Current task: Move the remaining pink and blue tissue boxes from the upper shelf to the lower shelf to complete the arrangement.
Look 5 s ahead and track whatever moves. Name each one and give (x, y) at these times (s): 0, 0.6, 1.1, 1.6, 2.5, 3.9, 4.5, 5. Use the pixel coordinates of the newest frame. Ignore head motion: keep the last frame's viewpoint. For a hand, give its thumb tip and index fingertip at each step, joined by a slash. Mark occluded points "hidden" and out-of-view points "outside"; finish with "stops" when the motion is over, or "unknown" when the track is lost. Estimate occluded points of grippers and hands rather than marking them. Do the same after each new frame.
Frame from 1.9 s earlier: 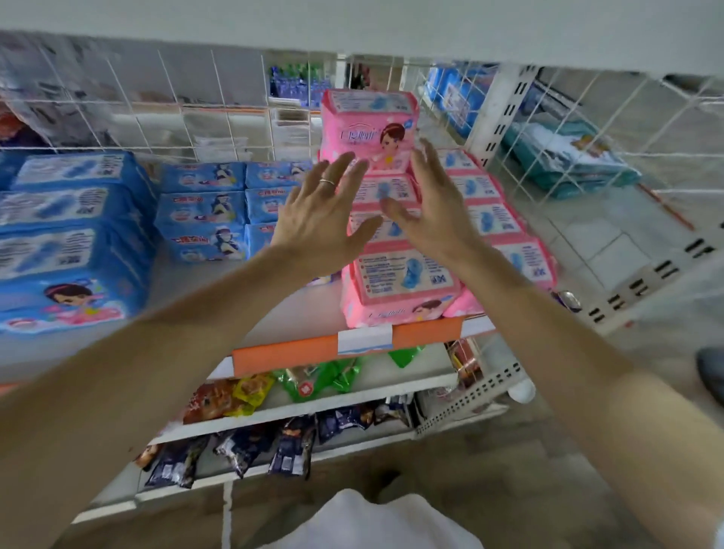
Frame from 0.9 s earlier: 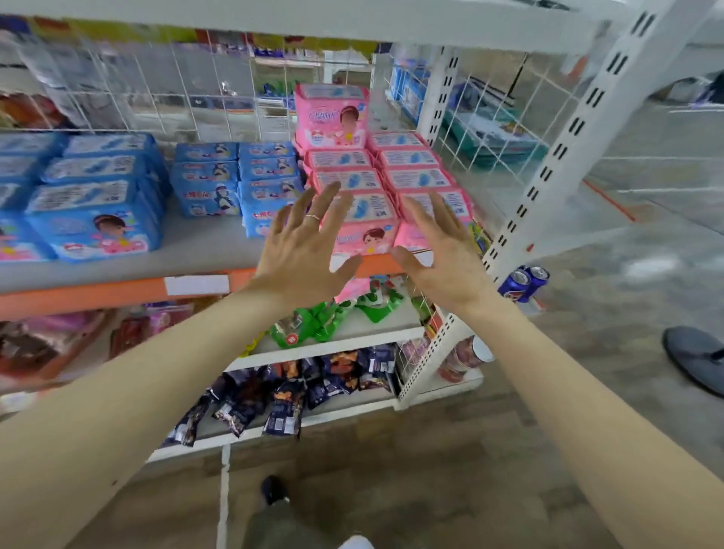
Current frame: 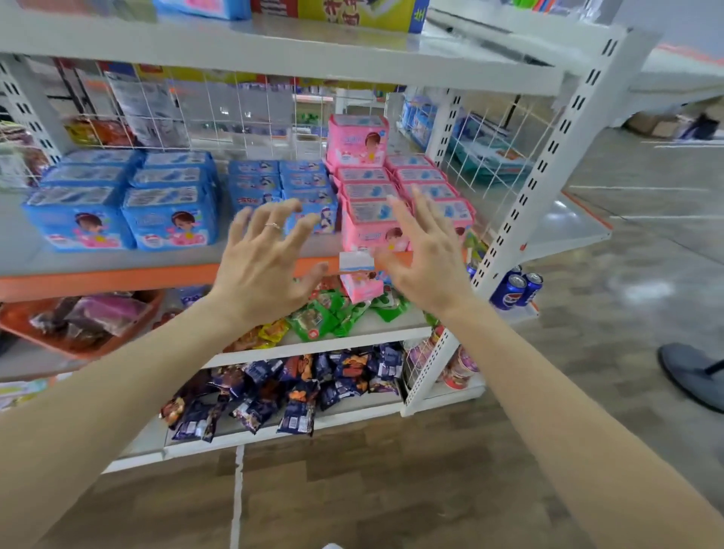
blue tissue pack with cartoon girl: (204, 7) (204, 7) (204, 7) (204, 7) (204, 7) outside outside (250, 218)
left hand: (323, 264)/(310, 220) (155, 265)/(146, 207) (75, 147)/(55, 84) (123, 25)/outside outside outside outside (234, 219)/(210, 197)
right hand: (374, 242)/(391, 193) (219, 239)/(244, 182) (133, 164)/(148, 77) outside outside outside outside (291, 181)/(292, 115)

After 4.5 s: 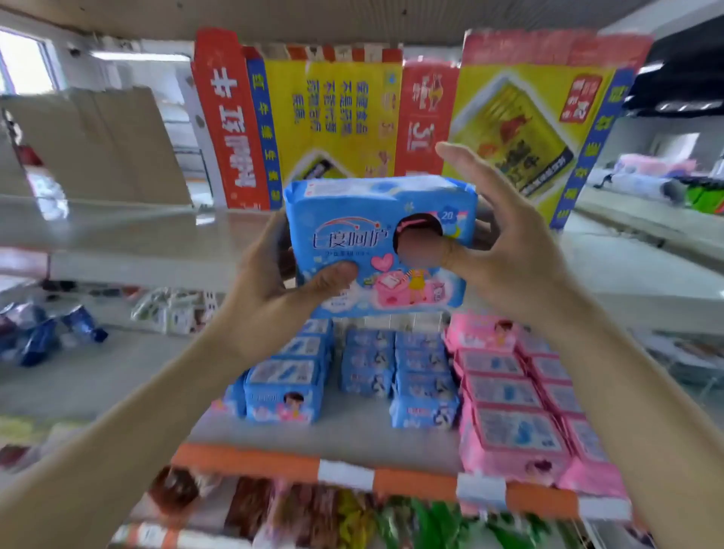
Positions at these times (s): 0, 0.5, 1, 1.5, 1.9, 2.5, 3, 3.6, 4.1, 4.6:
blue tissue pack with cartoon girl: (380, 246) (374, 512) outside outside outside (227, 542) outside outside outside (254, 487)
left hand: (353, 263)/(335, 210) (349, 541)/(325, 484) outside/(366, 535) outside/(203, 539) outside/(121, 537) (135, 504)/(148, 544) outside/(233, 501) outside outside (219, 519)/(214, 452)
right hand: (417, 241)/(438, 139) (435, 515)/(436, 379) outside/(439, 508) outside/(314, 475) outside/(208, 494) outside/(259, 496) outside outside outside (279, 507)/(287, 474)

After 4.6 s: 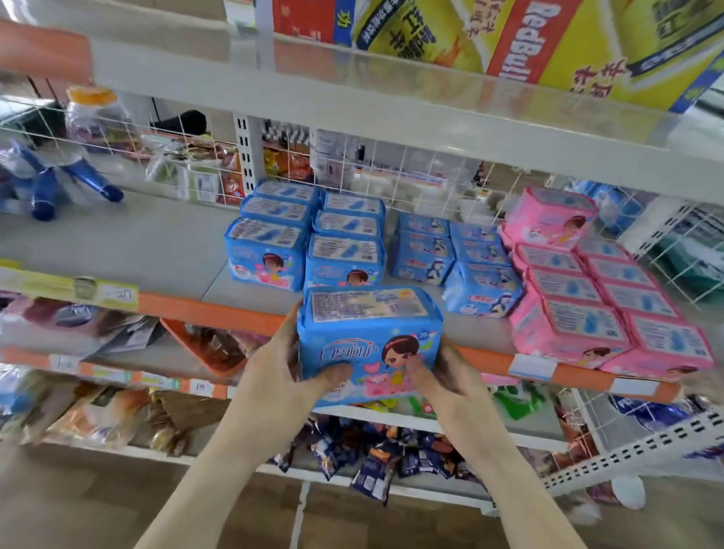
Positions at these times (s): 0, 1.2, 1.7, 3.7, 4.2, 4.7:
blue tissue pack with cartoon girl: (369, 344) (311, 307) (287, 305) (255, 272) (265, 274) (265, 274)
left hand: (347, 369)/(331, 310) (287, 324)/(284, 289) (256, 277)/(262, 309) (241, 292)/(247, 243) unknown
right hand: (410, 362)/(401, 335) (340, 326)/(348, 290) (341, 317)/(332, 271) (337, 279)/(353, 247) unknown

